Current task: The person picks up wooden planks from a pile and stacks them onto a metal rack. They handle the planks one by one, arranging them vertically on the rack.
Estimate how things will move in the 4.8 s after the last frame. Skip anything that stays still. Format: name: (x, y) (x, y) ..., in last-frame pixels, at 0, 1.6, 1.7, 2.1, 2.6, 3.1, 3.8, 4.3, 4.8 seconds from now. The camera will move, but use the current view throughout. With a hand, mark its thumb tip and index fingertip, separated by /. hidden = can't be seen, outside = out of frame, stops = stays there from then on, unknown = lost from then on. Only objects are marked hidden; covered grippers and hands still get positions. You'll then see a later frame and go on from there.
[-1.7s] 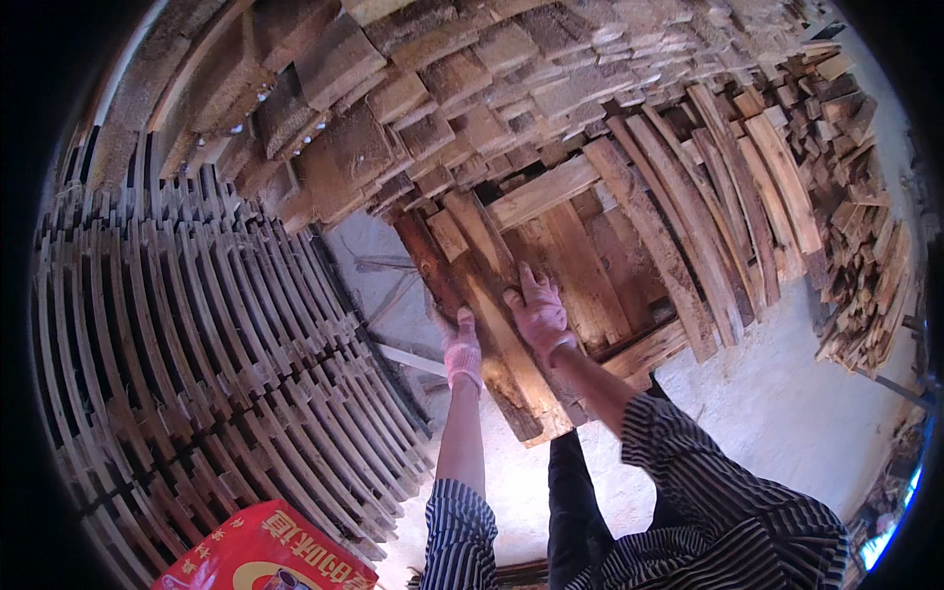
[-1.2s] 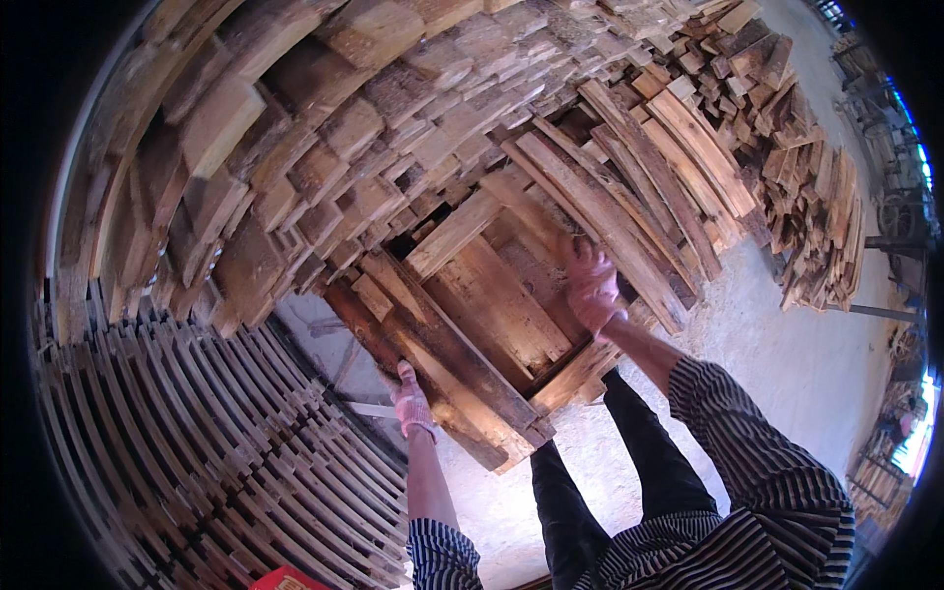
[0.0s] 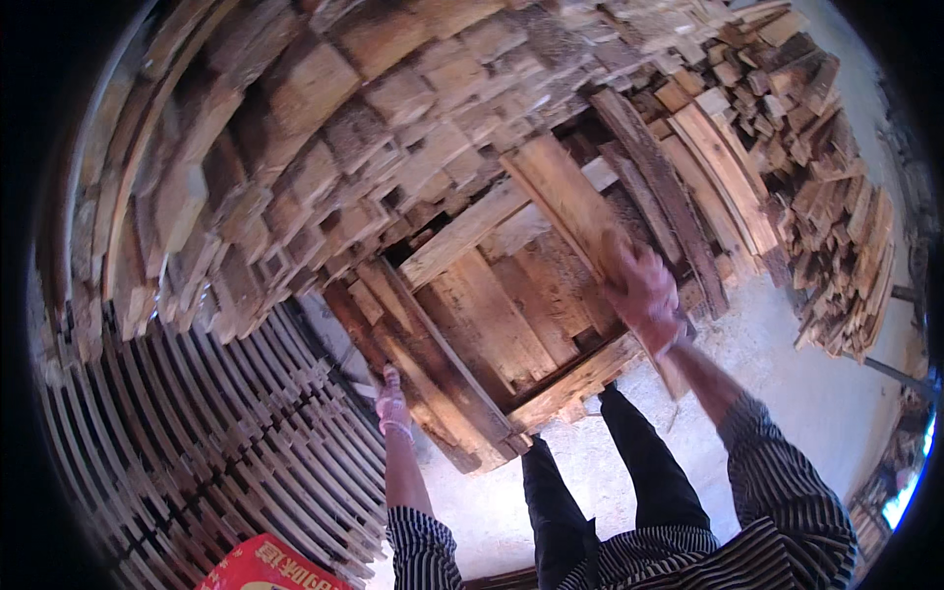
long tan plank: (602, 254) (469, 372) (469, 372) (469, 372) (469, 372) (469, 372) (469, 372) (469, 372) hidden
wide orange-brown plank: hidden (549, 278) (544, 276) (483, 330) (467, 343) stops
reddish bark-covered plank: hidden (622, 239) (622, 239) (622, 239) (516, 310) (494, 330) stops
long dark brown plank: (671, 192) (671, 192) (671, 192) (671, 192) (671, 192) (651, 179) (497, 316) (503, 323) (503, 323)
left hand: (394, 369)/(390, 385) (383, 372)/(364, 372) (384, 369)/(365, 371) (376, 375)/(358, 375) (384, 362)/(367, 367) (382, 368)/(361, 367) (373, 374)/(359, 372) (405, 346)/(361, 336) (646, 264)/(612, 231)
right hand: (606, 285)/(610, 237) (531, 300)/(539, 251) (527, 300)/(538, 250) (484, 320)/(495, 268) (506, 322)/(509, 279) (651, 210)/(660, 172) (489, 320)/(515, 287) (577, 267)/(600, 223) (722, 199)/(727, 183)

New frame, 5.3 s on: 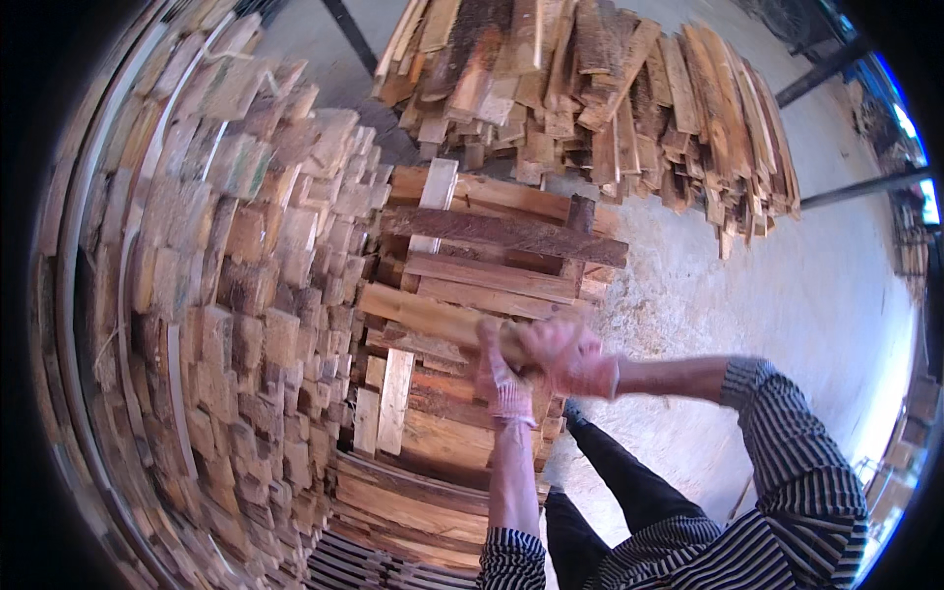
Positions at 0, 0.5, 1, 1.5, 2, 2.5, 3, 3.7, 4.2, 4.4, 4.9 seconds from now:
pale orange plank: (479, 327) (427, 453) (432, 479) (432, 479) (432, 479) (432, 479) (432, 479) (432, 479) (432, 479) hidden hidden
short pale slat: (469, 336) (418, 501) (413, 532) (415, 536) (414, 526) (415, 527) (416, 530) (414, 532) (415, 530) (410, 531) (419, 513)
short grey-brown plank: (428, 348) (428, 348) (428, 348) (435, 397) (463, 487) stops
dark bark-covered plank: (504, 235) (504, 235) (504, 235) (504, 235) (504, 235) (482, 227) (432, 432) (444, 462) stops
light cream plank: (425, 324) (425, 324) (425, 324) (425, 324) (425, 324) (425, 324) (425, 324) (432, 310) (425, 447) (432, 460) (451, 449)
left hand: (475, 336)/(479, 336) (423, 487)/(430, 470) (407, 522)/(420, 507) (405, 519)/(420, 506) (401, 519)/(415, 505) (404, 522)/(412, 511) (405, 513)/(415, 508) (405, 515)/(418, 503) (404, 520)/(416, 509) (409, 511)/(419, 499) (398, 512)/(411, 502)
right hand: (518, 367)/(517, 330) (475, 481)/(456, 450) (428, 456)/(410, 432) (460, 388)/(434, 365) (454, 447)/(442, 410) (500, 248)/(470, 210) (452, 455)/(433, 424) (472, 331)/(448, 299) (433, 461)/(418, 433) (447, 453)/(427, 425) (496, 296)/(486, 253)

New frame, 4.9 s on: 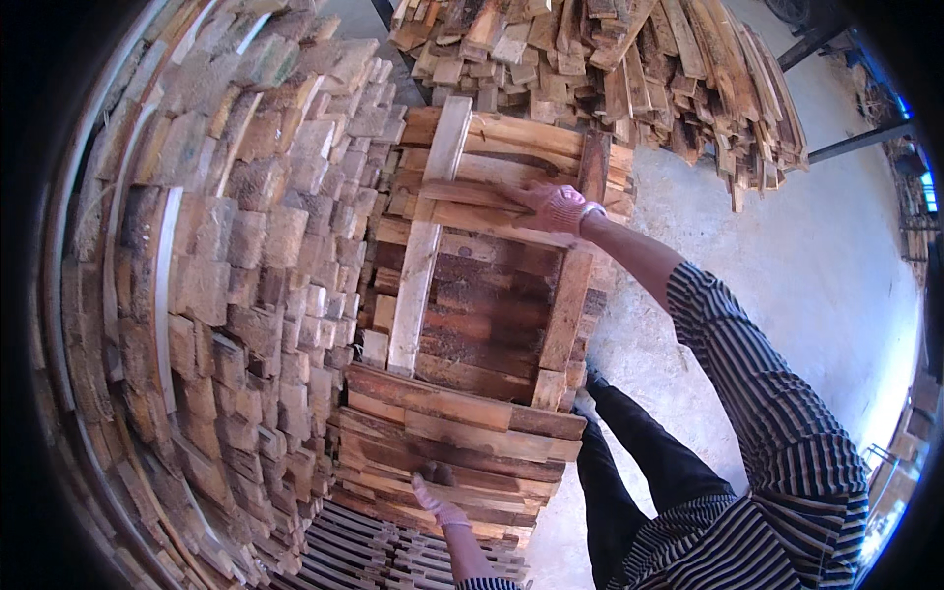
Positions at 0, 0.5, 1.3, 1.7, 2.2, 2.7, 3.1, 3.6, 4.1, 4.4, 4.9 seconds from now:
short pale slat: (428, 478) (428, 495) hidden hidden (431, 511) (431, 511) (431, 511) (431, 511) (431, 511) (419, 503) hidden
pinkish-brown plank: (509, 199) (494, 207) stops
bunch of mixed brown planks: hidden outside outside (614, 5) (543, 154) (512, 443) (497, 456) (473, 470) (424, 409) (441, 379) (448, 370)
left hand: (405, 482)/(419, 471) (423, 473)/(396, 494) (588, 52)/(553, 8) (618, 41)/(567, 34) (603, 207)/(569, 213) (491, 444)/(490, 417) (468, 462)/(482, 422) (429, 471)/(447, 448) (433, 472)/(402, 478) (429, 485)/(402, 497) (459, 448)/(455, 433)
right hand: (503, 228)/(490, 187) (509, 228)/(492, 190) (582, 116)/(577, 112) (620, 21)/(577, 41) (628, 227)/(589, 182) (567, 439)/(524, 397) (489, 463)/(449, 420) (432, 405)/(412, 370) (451, 404)/(431, 382) (440, 377)/(424, 354) (517, 432)/(488, 389)

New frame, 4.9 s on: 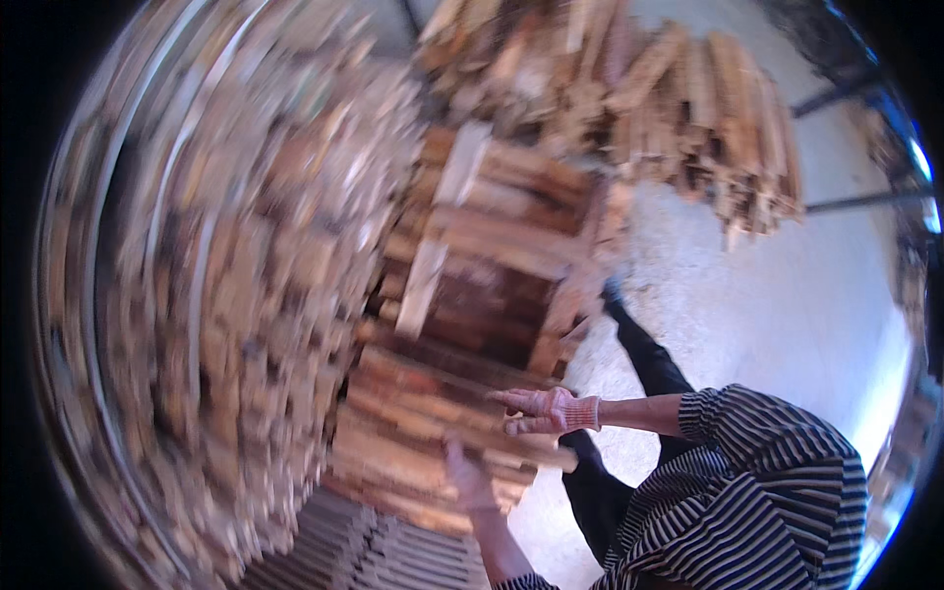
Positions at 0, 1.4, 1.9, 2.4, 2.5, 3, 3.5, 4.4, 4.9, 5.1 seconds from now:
bunch of long bark-edged planks: hidden (709, 53) (637, 131) (461, 361) (454, 354) (421, 483) (476, 402) (491, 328) (496, 301) hidden
bunch of thin greyish planks: hidden hidden hidden hidden hidden hidden hidden (623, 85) (623, 85) (644, 85)
left hand: (454, 439)/(452, 425) (686, 123)/(648, 99) (643, 177)/(596, 170) (445, 419)/(418, 437) (419, 435)/(399, 462) (411, 447)/(401, 447) (419, 390)/(445, 368) (456, 394)/(390, 400) (616, 155)/(577, 137) (658, 156)/(612, 152)
right hand: (509, 434)/(489, 393) (693, 91)/(690, 99) (685, 264)/(676, 203) (502, 373)/(488, 338) (478, 369)/(465, 336) (460, 441)/(442, 402) (492, 425)/(470, 369) (466, 361)/(449, 313) (616, 164)/(633, 156) (634, 177)/(642, 165)

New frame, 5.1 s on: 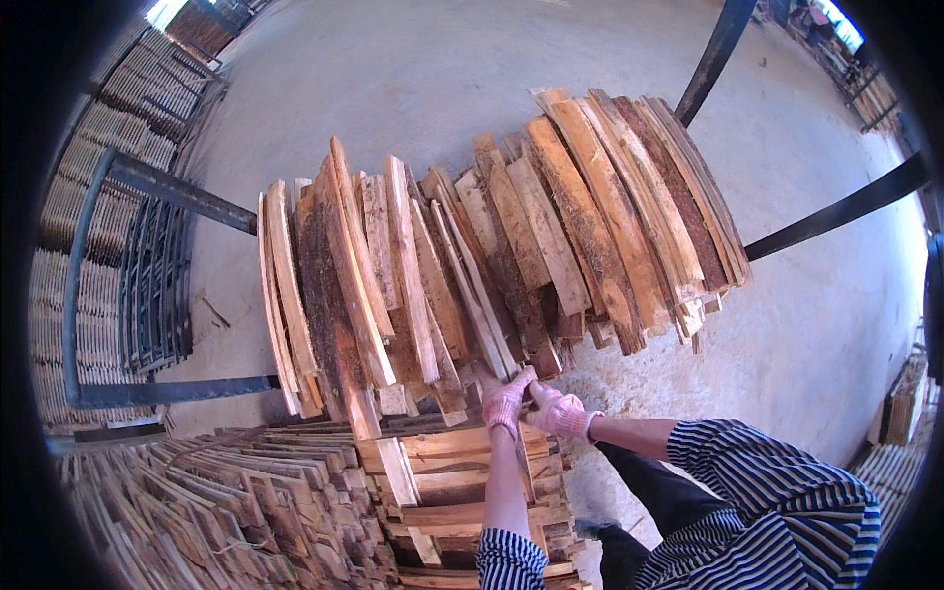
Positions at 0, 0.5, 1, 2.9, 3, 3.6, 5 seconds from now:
bunch of thin greyish planks: (476, 292) (487, 416) outside hidden hidden hidden hidden
pair of orange planks: (358, 258) (358, 258) (358, 258) (328, 269) (329, 272) (440, 407) (472, 559)
left hand: (534, 368)/(496, 373) (584, 502)/(531, 485) outside/(473, 573) (372, 337)/(332, 328) (376, 338)/(342, 330) (556, 477)/(507, 457) (485, 570)/(455, 583)
right hand: (521, 415)/(527, 378) (493, 445)/(502, 389) outside/(506, 575) (466, 451)/(450, 415) (463, 439)/(448, 401) (450, 448)/(446, 389) (479, 508)/(449, 499)

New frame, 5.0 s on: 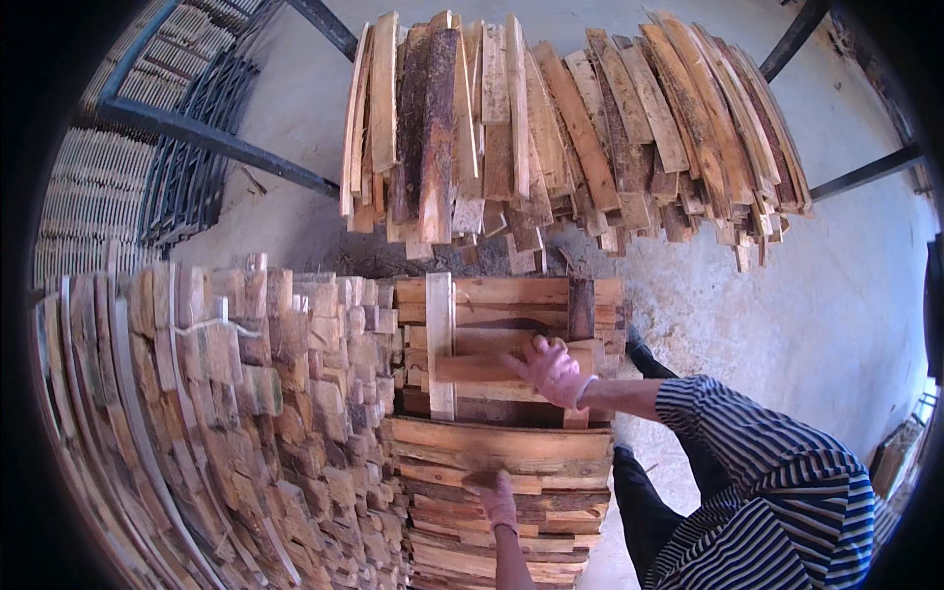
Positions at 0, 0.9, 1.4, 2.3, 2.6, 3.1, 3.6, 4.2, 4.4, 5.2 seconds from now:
pinkish-brown plank: (509, 366) (563, 246) (512, 137) (472, 397) hidden hidden hidden hidden hidden hidden
plank with dark bark face: (438, 133) (434, 143) (481, 152) (520, 488) (514, 496) (526, 468) (498, 389) hidden hidden hidden
short orange-tan plank: hidden hidden hidden hidden (508, 398) (558, 389) (545, 368) (530, 392) (538, 355) hidden
thin tan plank: hidden hidden hidden hidden hidden hidden hidden (458, 92) (458, 92) (509, 100)
left hand: (502, 470)/(460, 483) (448, 198)/(392, 187) (552, 275)/(499, 267) (458, 484)/(472, 457) (458, 491)/(475, 464) (453, 477)/(462, 449) (484, 434)/(451, 435) (486, 333)/(432, 340) (487, 209)/(415, 201) (550, 208)/(536, 203)
right hand: (528, 376)/(497, 357) (598, 292)/(586, 242) (507, 157)/(523, 126) (493, 431)/(467, 395) (471, 415)/(456, 385) (541, 418)/(521, 374) (533, 395)/(508, 366) (515, 408)/(495, 383) (534, 375)/(519, 345) (514, 171)/(536, 155)

